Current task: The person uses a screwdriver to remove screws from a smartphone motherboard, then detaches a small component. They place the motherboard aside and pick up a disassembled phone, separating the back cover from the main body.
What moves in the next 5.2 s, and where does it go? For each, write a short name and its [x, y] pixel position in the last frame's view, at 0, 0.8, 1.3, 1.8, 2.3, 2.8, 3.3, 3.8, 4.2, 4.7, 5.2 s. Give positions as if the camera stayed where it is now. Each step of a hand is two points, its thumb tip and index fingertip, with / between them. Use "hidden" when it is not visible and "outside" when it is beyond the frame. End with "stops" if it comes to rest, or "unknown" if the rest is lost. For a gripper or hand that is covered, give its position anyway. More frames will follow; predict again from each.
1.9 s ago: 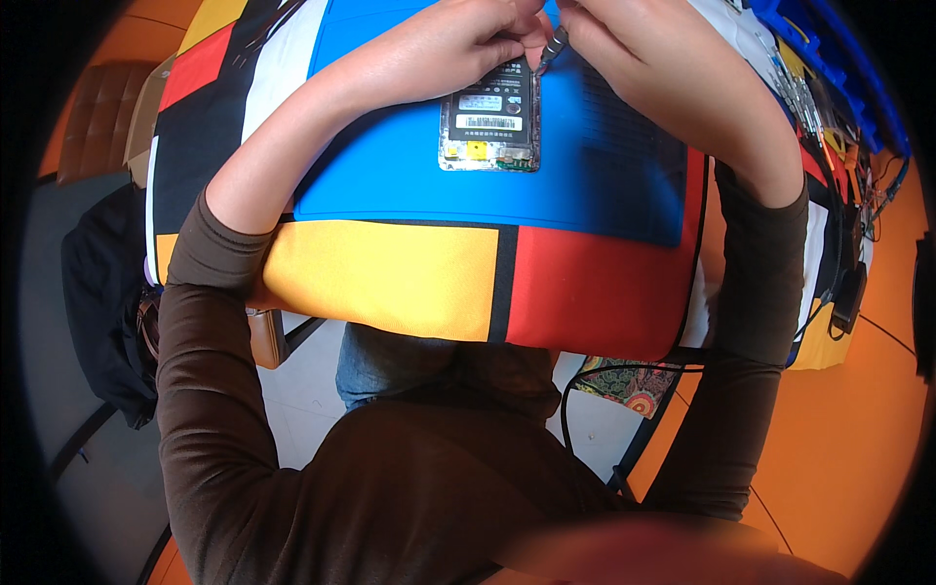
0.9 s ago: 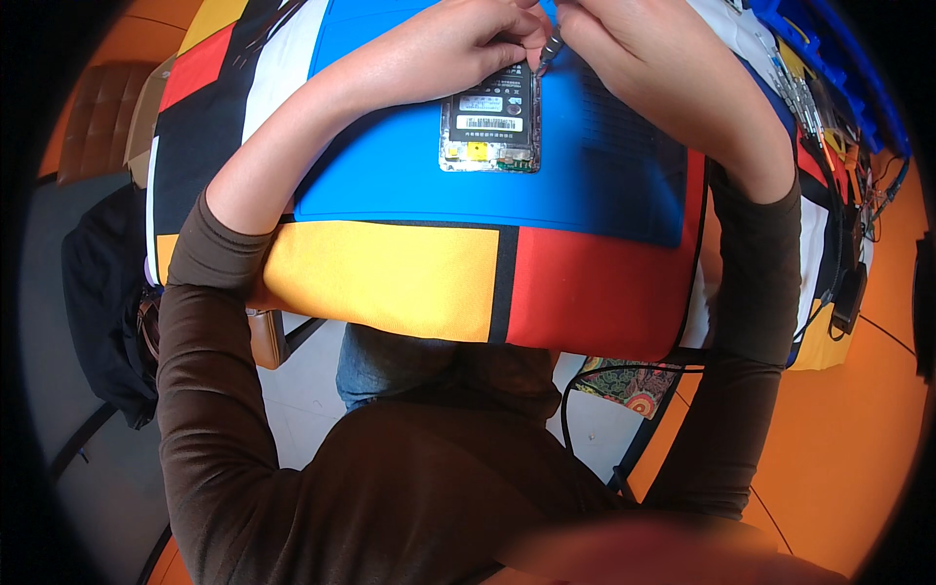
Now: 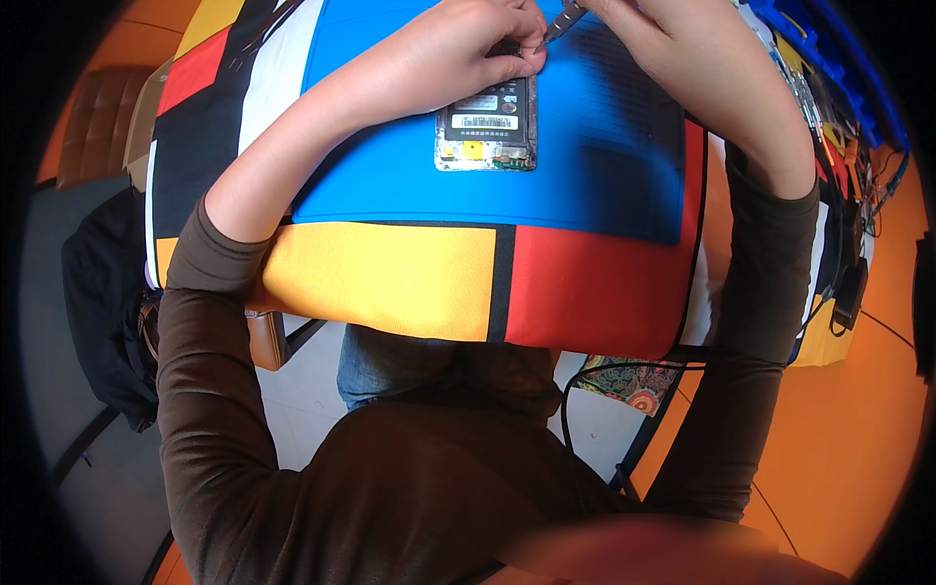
metal precision screwdriver: [567, 19] [571, 24] [556, 33] [556, 33] [577, 21] [598, 23] [605, 36] [602, 34] [604, 36] [604, 42] [584, 30]
left hand: [534, 71]/[525, 59] [544, 45]/[536, 54] [527, 50]/[521, 57] [530, 58]/[522, 60] [547, 62]/[538, 45] outside outside outside outside [525, 41]/[533, 39] [513, 31]/[531, 28]
right hand: outside outside/[578, 0] [565, 6]/[565, 8] [563, 4]/[567, 10] outside outside [607, 4]/[618, 11] [599, 3]/[606, 8] [596, 5]/[604, 10] [606, 5]/[618, 5] outside

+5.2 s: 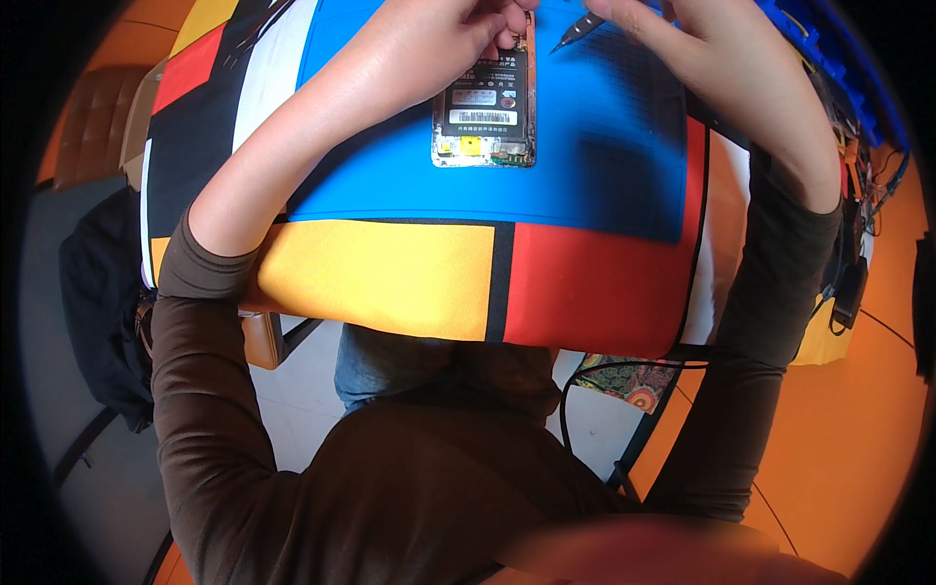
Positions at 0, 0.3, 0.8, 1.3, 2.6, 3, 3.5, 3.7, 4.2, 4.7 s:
metal precision screwdriver: [586, 23] [577, 34] [560, 57] [548, 71] [535, 66] [539, 64] stops
left hand: [513, 25]/[532, 22] [516, 41]/[540, 41] [540, 52]/[558, 48] [521, 56]/[533, 48] [518, 60]/[533, 49] [518, 62]/[525, 54] stops
right hand: outside [594, 11]/[607, 10] [572, 25]/[581, 31] [553, 40]/[561, 47] [511, 4]/[508, 8] [528, 14]/[517, 11] [538, 4]/[531, 6] [532, 11]/[523, 9] [537, 4]/[534, 4] [541, 4]/[537, 10]

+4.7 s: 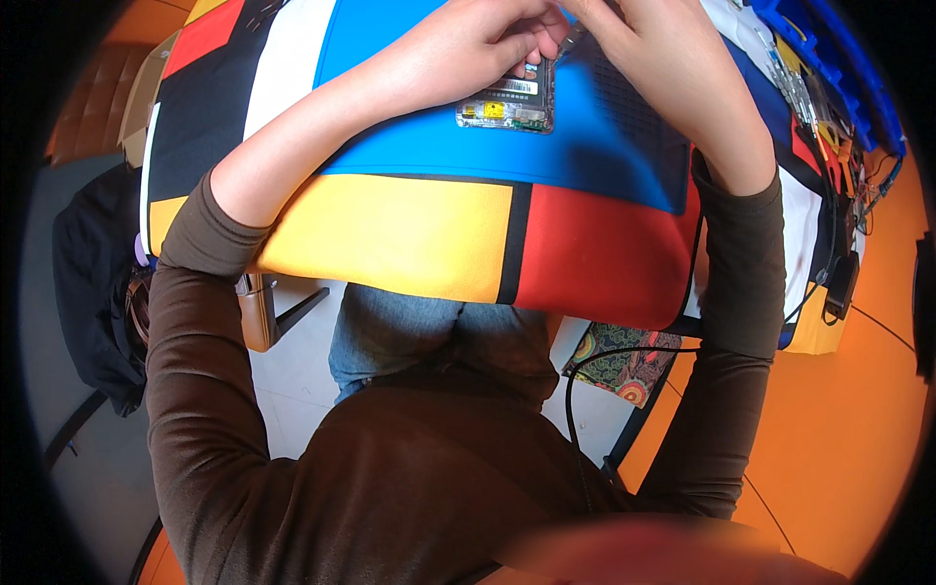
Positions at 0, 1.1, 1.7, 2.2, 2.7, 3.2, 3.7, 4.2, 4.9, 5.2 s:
left hand: [547, 40]/[550, 41] [539, 122]/[576, 34] [537, 107]/[582, 39] [531, 106]/[569, 47] [531, 124]/[578, 41] [531, 112]/[542, 49] [530, 73]/[535, 55] stops

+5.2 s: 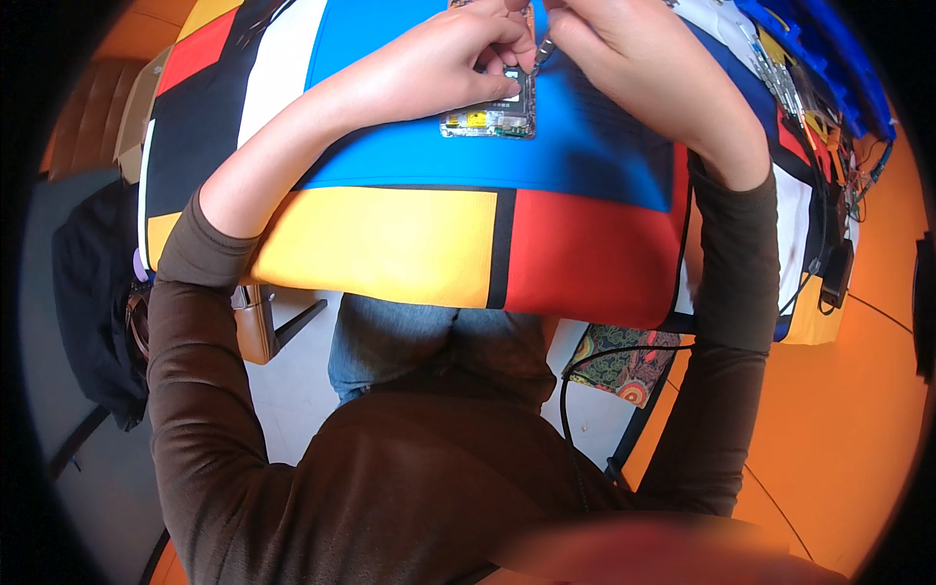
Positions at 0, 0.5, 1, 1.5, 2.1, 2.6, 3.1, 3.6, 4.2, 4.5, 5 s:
metal precision screwdriver: [547, 50] [544, 48] [546, 47] [544, 46] [548, 43] [564, 37] [560, 42] [574, 44] [611, 29] [604, 32] [581, 47]
left hand: [510, 84]/[518, 67] [523, 89]/[537, 54] [514, 85]/[529, 57] [510, 79]/[526, 61] [513, 75]/[527, 61] [518, 76]/[522, 60] [513, 76]/[520, 63] [514, 76]/[517, 66] [524, 77]/[527, 71] [522, 73]/[528, 69] [513, 71]/[527, 60]
right hand: [542, 5]/[538, 12] [537, 9]/[533, 19] [534, 17]/[513, 3] [543, 18]/[538, 18] [536, 16]/[536, 17] [564, 29]/[554, 18] [564, 23]/[558, 22] [592, 33]/[568, 26] [634, 29]/[624, 22] [627, 30]/[619, 27] [594, 38]/[592, 42]

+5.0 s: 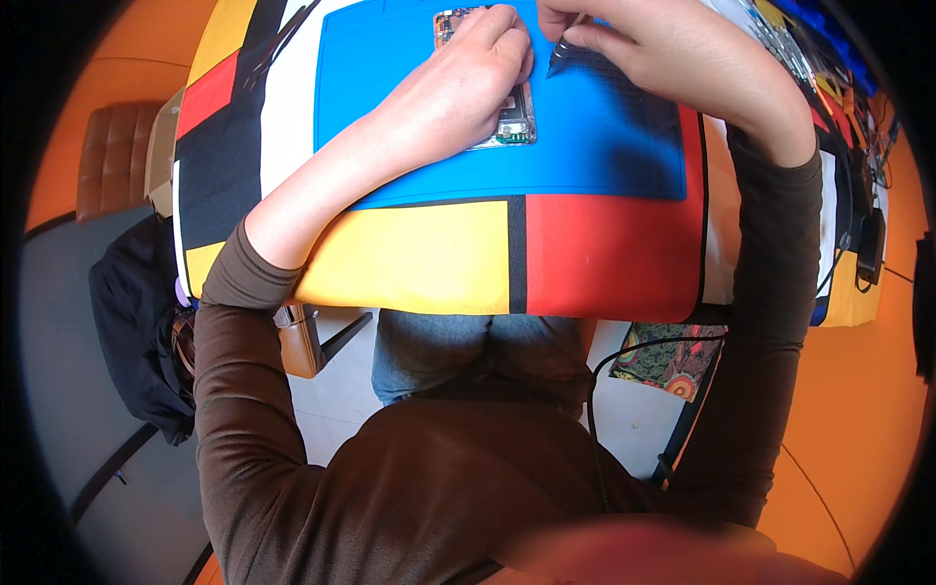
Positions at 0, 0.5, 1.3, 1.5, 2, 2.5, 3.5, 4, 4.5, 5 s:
opened smartphone body with battery: [510, 102] [510, 102] [510, 102] [510, 102] [510, 102] [510, 102] [510, 102] [510, 102] [478, 65] [436, 56]
metal precision screwdriver: [565, 44] [551, 42] [584, 28] [583, 31] [578, 39] [578, 40] [551, 40] [546, 43] [548, 45] outside
small phone motherboard: [453, 25] [453, 25] [453, 25] [453, 25] [453, 25] [453, 25] [453, 25] [453, 25] [481, 14] [463, 1]
left hand: [509, 78]/[519, 65] [516, 72]/[506, 69] [526, 80]/[544, 54] [528, 80]/[540, 52] outside outside [406, 44]/[404, 44] [420, 43]/[423, 54] [486, 37]/[461, 41] [433, 27]/[440, 24]
right hand: [574, 33]/[576, 36] [568, 23]/[579, 21] [581, 17]/[576, 14] [579, 15]/[580, 10] [579, 13]/[582, 12] [573, 15]/[578, 14] [568, 35]/[585, 31] [561, 33]/[578, 25] [556, 33]/[566, 25] outside

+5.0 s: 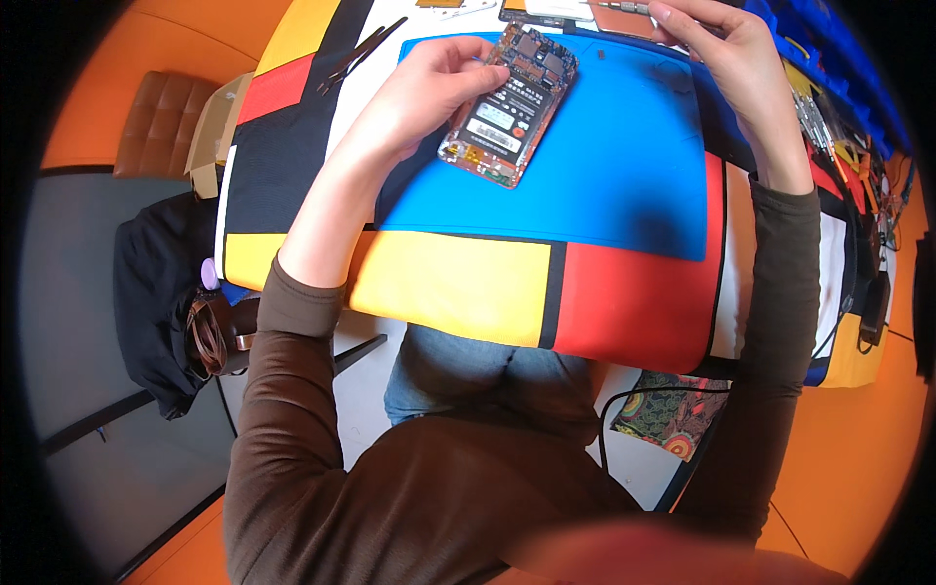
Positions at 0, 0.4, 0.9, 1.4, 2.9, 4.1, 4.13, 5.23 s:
opened smartphone body with battery: [510, 105] [489, 93] [493, 71] [507, 63] [461, 93] [494, 73] [496, 73] [496, 82]
small phone motherboard: [535, 57] [527, 50] [525, 42] [544, 111] [546, 111] hidden hidden hidden
left hand: [505, 75]/[509, 73] [488, 65]/[491, 44] [475, 70]/[472, 39] [476, 73]/[493, 51] [465, 74]/[466, 56] [466, 73]/[480, 21] [469, 73]/[481, 20] [452, 103]/[454, 73]
right hand: [656, 13]/[647, 14] [645, 9]/[627, 11] [650, 5]/[631, 7] [649, 6]/[630, 6] [564, 131]/[547, 85] [564, 74]/[560, 55] [569, 68]/[567, 50] [568, 83]/[570, 64]

